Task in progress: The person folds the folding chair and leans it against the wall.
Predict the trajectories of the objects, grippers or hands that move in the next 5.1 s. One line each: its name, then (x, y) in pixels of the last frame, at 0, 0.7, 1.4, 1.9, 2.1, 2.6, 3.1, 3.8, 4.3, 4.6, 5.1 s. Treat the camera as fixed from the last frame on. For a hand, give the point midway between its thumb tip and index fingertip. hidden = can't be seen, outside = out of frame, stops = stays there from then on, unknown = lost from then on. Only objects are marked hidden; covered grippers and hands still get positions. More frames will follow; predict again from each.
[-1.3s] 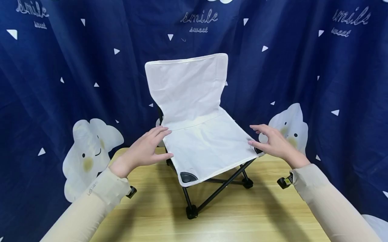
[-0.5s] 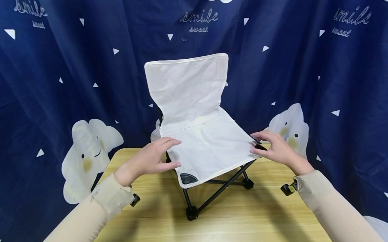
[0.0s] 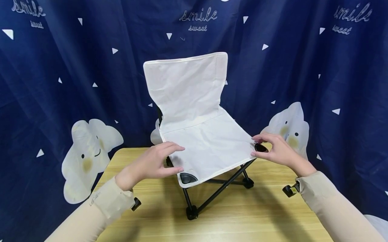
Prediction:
left hand: (182, 160) (187, 172) (188, 183) (187, 187) (187, 188) (187, 187) (188, 185) (188, 185) (188, 183) (188, 180) (186, 174)
right hand: (252, 148) (254, 153) (254, 155) (255, 155) (255, 155) (256, 153) (257, 153) (257, 153) (257, 152) (257, 151) (254, 149)

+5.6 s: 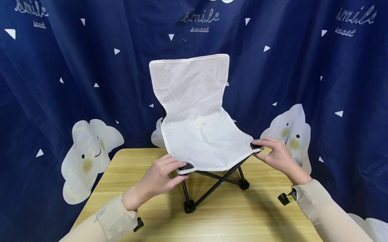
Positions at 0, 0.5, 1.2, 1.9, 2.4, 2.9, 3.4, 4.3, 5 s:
left hand: (185, 172) (185, 167) (186, 163) (187, 158) (188, 156) (187, 156) (187, 157) (186, 151) (188, 147)
right hand: (254, 149) (252, 147) (250, 145) (248, 142) (247, 141) (248, 141) (249, 142) (246, 140) (241, 137)

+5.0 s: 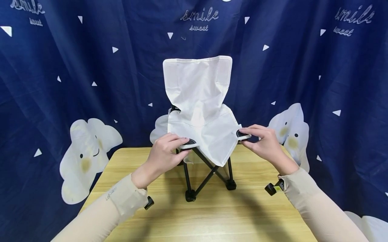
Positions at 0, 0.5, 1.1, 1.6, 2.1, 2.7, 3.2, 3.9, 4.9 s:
left hand: (188, 146) (188, 145) (189, 143) (189, 142) (190, 140) (191, 138) (192, 137) (193, 137) (197, 134)
right hand: (241, 136) (239, 136) (237, 134) (235, 134) (233, 133) (231, 132) (228, 131) (226, 132) (223, 132)

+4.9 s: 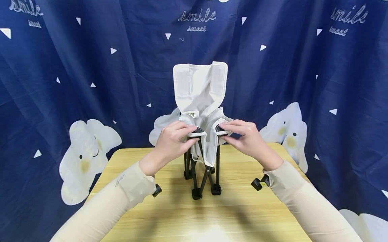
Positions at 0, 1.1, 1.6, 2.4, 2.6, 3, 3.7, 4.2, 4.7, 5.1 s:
left hand: (196, 133) (197, 131) (196, 131) (194, 131) (193, 130) (191, 132) (181, 136) (180, 143) (182, 154) (184, 162)
right hand: (221, 132) (212, 131) (210, 131) (206, 132) (207, 132) (207, 132) (217, 133) (219, 141) (217, 151) (214, 159)

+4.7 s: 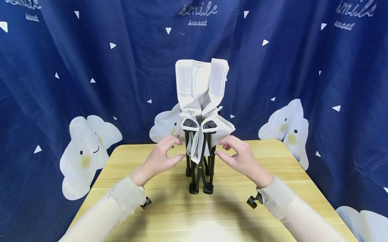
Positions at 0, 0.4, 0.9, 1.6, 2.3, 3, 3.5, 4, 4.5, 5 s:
left hand: (182, 151) (184, 159) (188, 165) (189, 171) (190, 174) (191, 175) (193, 177) stops
right hand: (217, 148) (214, 156) (212, 161) (211, 168) (210, 173) (211, 175) (212, 173) stops

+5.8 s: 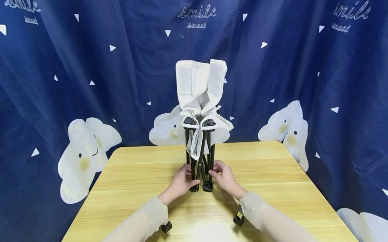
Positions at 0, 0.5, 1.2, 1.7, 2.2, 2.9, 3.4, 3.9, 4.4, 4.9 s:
white folding chair with black legs: (200, 122) (200, 120) (200, 118) (201, 116) (201, 114) (201, 112) (200, 110) stops
left hand: (196, 177) (195, 173) (196, 170) (196, 167) (197, 163) (197, 159) (196, 156) (197, 155) (196, 155) (196, 152)
right hand: (209, 171) (209, 168) (209, 164) (209, 162) (209, 158) (208, 155) (208, 152) (207, 151) (208, 150) (209, 146)

